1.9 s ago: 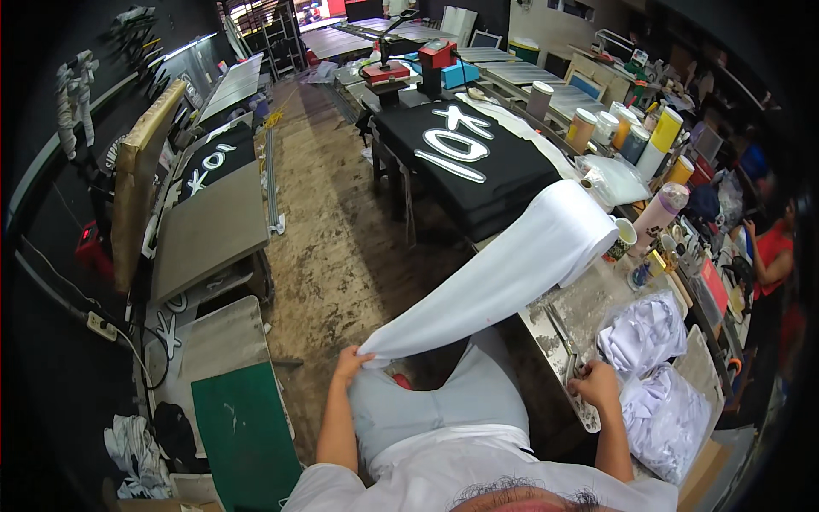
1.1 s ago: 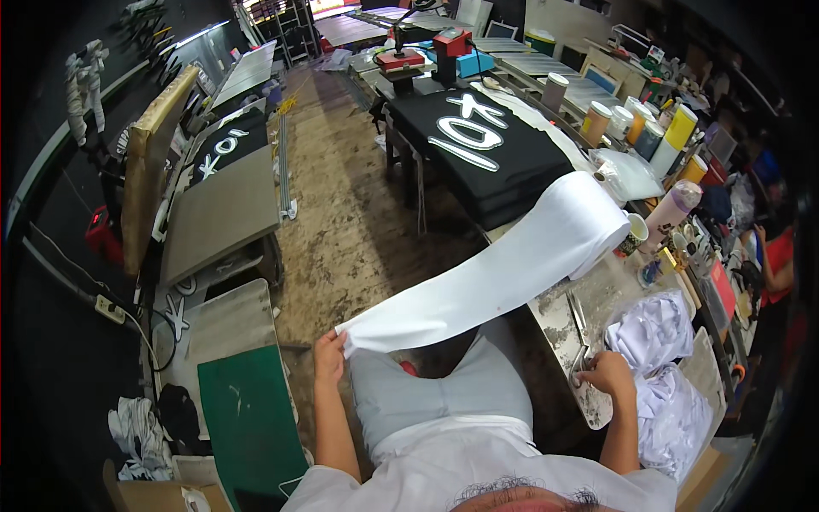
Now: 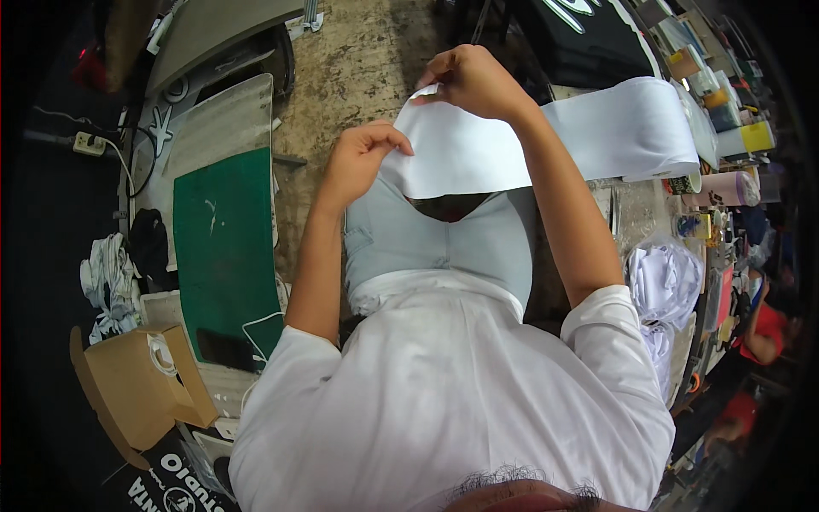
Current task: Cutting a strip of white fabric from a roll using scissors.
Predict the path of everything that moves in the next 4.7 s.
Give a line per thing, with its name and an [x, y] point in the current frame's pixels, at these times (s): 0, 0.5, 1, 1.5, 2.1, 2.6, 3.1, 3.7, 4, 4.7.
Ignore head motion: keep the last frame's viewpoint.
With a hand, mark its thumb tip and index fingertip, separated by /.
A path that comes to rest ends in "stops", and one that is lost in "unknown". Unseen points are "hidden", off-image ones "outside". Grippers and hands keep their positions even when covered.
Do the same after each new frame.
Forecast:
roll of white fabric: [614, 132] [614, 133] [617, 133] [627, 133] [630, 131] [636, 130] [641, 130] [644, 132] [637, 133] [627, 135]
left hand: [395, 133]/[407, 124] [395, 95]/[409, 93] [413, 92]/[416, 91] [390, 112]/[382, 89] [342, 137]/[336, 111] [331, 133]/[327, 111] [328, 127]/[326, 108] [325, 116]/[319, 86] [339, 119]/[331, 86] [364, 151]/[364, 102]
right hand: [423, 97]/[423, 86] [434, 118]/[431, 107] [438, 134]/[433, 126] [479, 157]/[483, 150] [536, 115]/[524, 111] [552, 125]/[546, 117] [579, 142]/[572, 134] [563, 160]/[568, 150] [542, 158]/[554, 150] [398, 128]/[379, 125]

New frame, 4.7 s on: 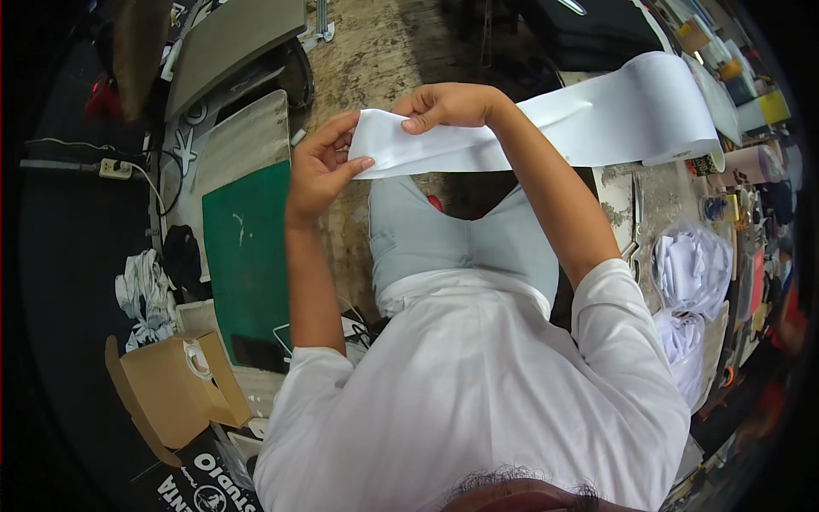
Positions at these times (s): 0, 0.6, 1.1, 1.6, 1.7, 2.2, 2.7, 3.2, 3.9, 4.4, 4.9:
roll of white fabric: [633, 113] [630, 110] [630, 112] [633, 110] [633, 111] [632, 107] [658, 110] [657, 105] [663, 108] stops
left hand: [370, 158]/[364, 111] [366, 148]/[354, 105] [356, 134]/[345, 106] [368, 142]/[366, 118] [364, 140]/[359, 113] [360, 137]/[355, 106] [365, 120]/[364, 107] [364, 98]/[371, 82] [344, 94]/[342, 85] [329, 92]/[329, 83] [330, 75]/[339, 86]
right hand: [400, 132]/[385, 131] [438, 153]/[430, 132] [446, 131]/[455, 118] [470, 121]/[472, 109] [472, 121]/[463, 109] [493, 112]/[469, 107] [522, 109]/[491, 97] [528, 79]/[505, 69] [537, 98]/[541, 78] [567, 96]/[562, 87] [576, 116]/[563, 110]

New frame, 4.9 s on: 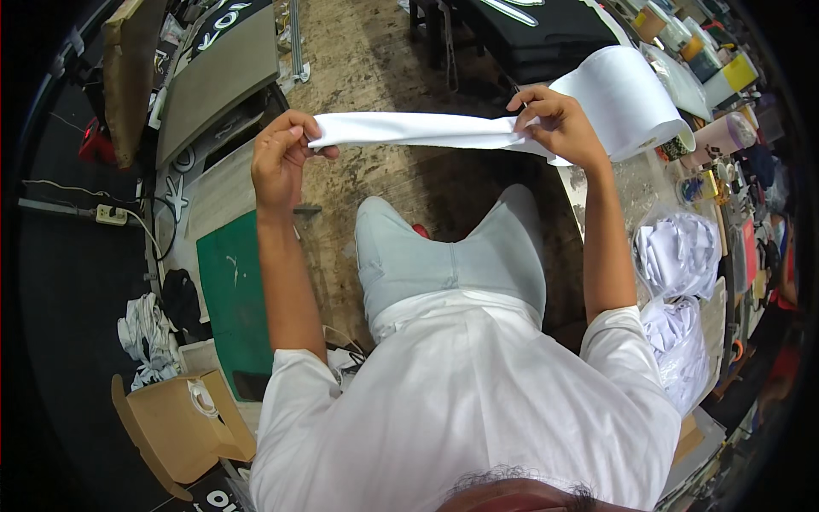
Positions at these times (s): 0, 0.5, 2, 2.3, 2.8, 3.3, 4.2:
roll of white fabric: [614, 102] [617, 105] [602, 108] [594, 107] [598, 115] [594, 115] [583, 112]
large metal scissors: hidden hidden [432, 245] [420, 252] [439, 206] [437, 206] [443, 203]
left hand: [301, 122]/[309, 131] [340, 117]/[332, 107] [357, 167]/[353, 155] [353, 175]/[347, 162] [375, 192]/[370, 179] [378, 197]/[369, 178] [394, 212]/[394, 176]
right hand: [534, 127]/[520, 125] [558, 167]/[563, 168] [450, 274]/[444, 290] [430, 257]/[424, 284] [465, 219]/[444, 251] [465, 219]/[448, 248] [470, 222]/[467, 246]

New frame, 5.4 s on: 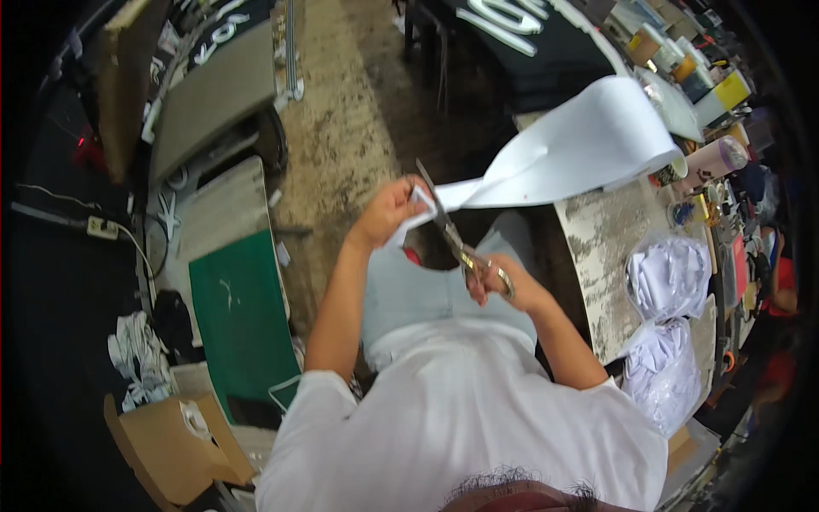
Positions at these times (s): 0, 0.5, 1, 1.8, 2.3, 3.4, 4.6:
roll of white fabric: [595, 141] [595, 141] [599, 143] [599, 144] [581, 145] [565, 156] [585, 166]
large metal scissors: [456, 239] [448, 251] [448, 268] [450, 266] [451, 266] [445, 265] [471, 262]
left hand: [426, 206]/[428, 197] [421, 215]/[423, 206] [426, 242]/[425, 227] [430, 240]/[425, 227] [429, 241]/[425, 227] [433, 248]/[436, 234] [453, 254]/[458, 234]
right hand: [476, 274]/[476, 283] [469, 274]/[471, 292] [480, 292]/[471, 310] [486, 289]/[472, 308] [494, 287]/[466, 311] [483, 283]/[469, 306] [497, 294]/[491, 310]

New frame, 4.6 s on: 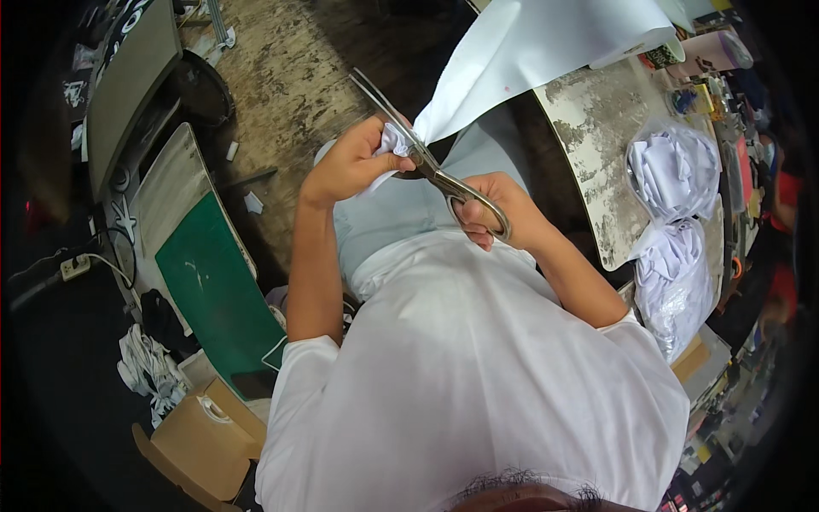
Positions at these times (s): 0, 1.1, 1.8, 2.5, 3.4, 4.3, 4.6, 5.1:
roll of white fabric: [563, 32] [547, 14] [547, 12] [560, 9] [586, 7] stops
large metal scissors: [430, 166] [398, 148] [403, 144] [418, 140] [417, 136] [408, 135] [401, 124] [429, 73]
left hand: [410, 160]/[411, 135] [310, 149]/[312, 139] [311, 156]/[311, 148] [388, 111]/[405, 82] [395, 115]/[397, 107] [385, 117]/[390, 106] [384, 123]/[390, 113] [400, 93]/[402, 97]
right hand: [471, 205]/[470, 222] [419, 177]/[419, 196] [427, 175]/[437, 196] [447, 174]/[453, 193] [441, 180]/[448, 188] [431, 170]/[447, 185] [428, 162]/[442, 181] [412, 142]/[437, 116]

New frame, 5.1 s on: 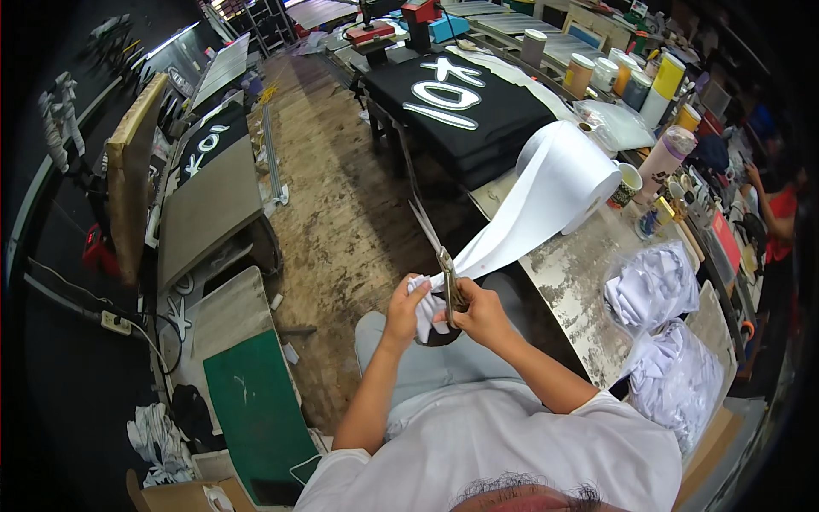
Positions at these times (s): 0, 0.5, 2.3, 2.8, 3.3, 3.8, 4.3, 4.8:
roll of white fabric: [553, 187] [552, 185] [554, 189] [552, 196] [527, 194] [536, 199] [568, 185] [556, 192]
large metal scissors: [447, 264] [446, 270] [469, 256] [444, 272] [584, 242] [636, 256] [661, 244] [590, 202]
open plastic bag of white fabric pieces: [650, 283] [650, 283] [650, 283] [650, 283] [650, 283] [650, 283] [660, 282] [633, 270]
small bunched white fabric piece: hidden hidden [460, 295] [449, 301] [571, 270] [620, 287] hidden hidden
left hand: [427, 279]/[428, 281] [441, 304]/[439, 292] [394, 462]/[380, 451] [462, 266]/[489, 275] [436, 264]/[439, 265] [455, 264]/[456, 272] [611, 272]/[603, 270] [561, 258]/[559, 264]
right hand: [435, 314]/[453, 295] [448, 305]/[449, 290] [471, 299]/[469, 282] [464, 311]/[464, 292] [576, 285]/[584, 272] [626, 293]/[638, 280] [651, 272]/[659, 266] [577, 241]/[588, 224]

